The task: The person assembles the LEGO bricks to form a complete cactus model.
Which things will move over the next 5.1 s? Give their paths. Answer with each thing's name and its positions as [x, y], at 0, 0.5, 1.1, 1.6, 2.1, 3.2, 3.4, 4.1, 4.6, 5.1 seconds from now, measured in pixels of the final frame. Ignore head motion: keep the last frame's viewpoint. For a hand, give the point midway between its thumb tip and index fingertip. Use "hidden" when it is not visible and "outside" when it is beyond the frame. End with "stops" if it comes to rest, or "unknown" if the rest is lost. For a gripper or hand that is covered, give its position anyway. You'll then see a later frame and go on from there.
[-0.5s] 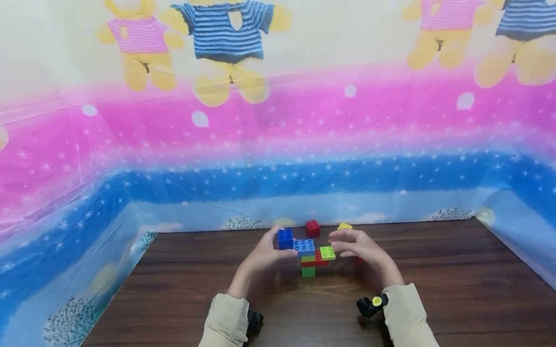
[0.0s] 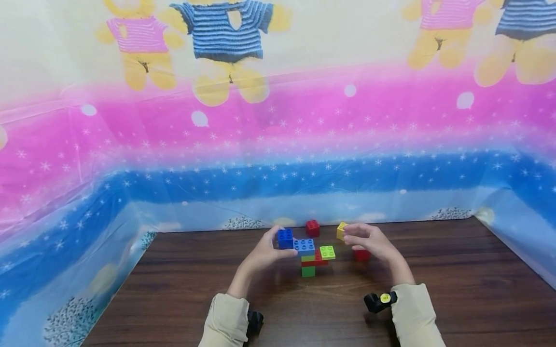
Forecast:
red square brick: [361, 254] [361, 254] [361, 254] [361, 251] [362, 250] [357, 241] [353, 242] [340, 243] stops
right hand: [337, 230] [348, 225] [350, 233] [349, 242] [350, 245] [347, 236] [344, 237] [331, 237] [329, 237] [326, 238]

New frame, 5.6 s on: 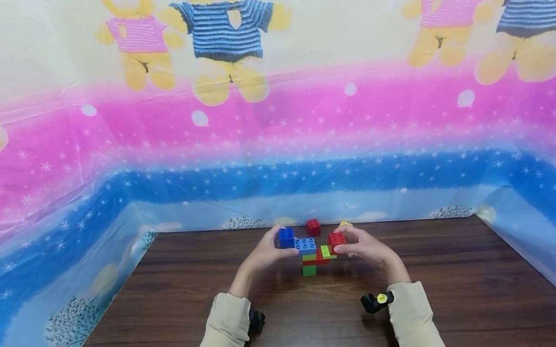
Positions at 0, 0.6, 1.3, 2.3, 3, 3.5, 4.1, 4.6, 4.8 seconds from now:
right hand: [326, 238] [324, 238] [325, 240] [324, 241] [324, 241] [327, 244] [343, 228] stops

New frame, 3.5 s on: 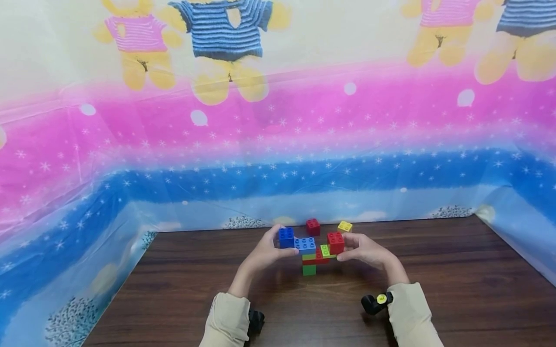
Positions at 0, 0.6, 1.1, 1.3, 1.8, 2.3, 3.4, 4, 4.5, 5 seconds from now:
yellow square brick: [345, 227] [345, 227] [345, 227] [345, 227] [345, 227] [345, 227] [345, 227] [332, 219] [318, 223] [312, 230]
right hand: [326, 243] [342, 228] [346, 225] [344, 225] [339, 223] [340, 225] [342, 222] [329, 215] [314, 218] [307, 225]

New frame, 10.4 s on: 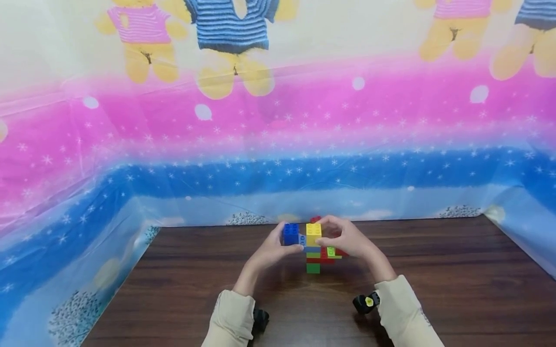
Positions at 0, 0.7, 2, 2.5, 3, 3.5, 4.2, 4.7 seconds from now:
right hand: [309, 231] [307, 230] [315, 217] [328, 209] [331, 214] [324, 222] [315, 221] [311, 221]

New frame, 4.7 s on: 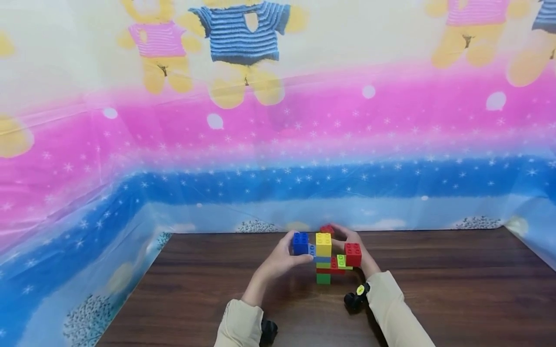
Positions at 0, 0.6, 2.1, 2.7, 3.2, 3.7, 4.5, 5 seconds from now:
red square brick: [328, 229] [328, 231] [342, 236] [344, 236] [346, 229] [344, 224] [328, 224] [326, 227]
right hand: [321, 229] [320, 231] [338, 229] [339, 227] [340, 222] [336, 217] [319, 218] [317, 221]

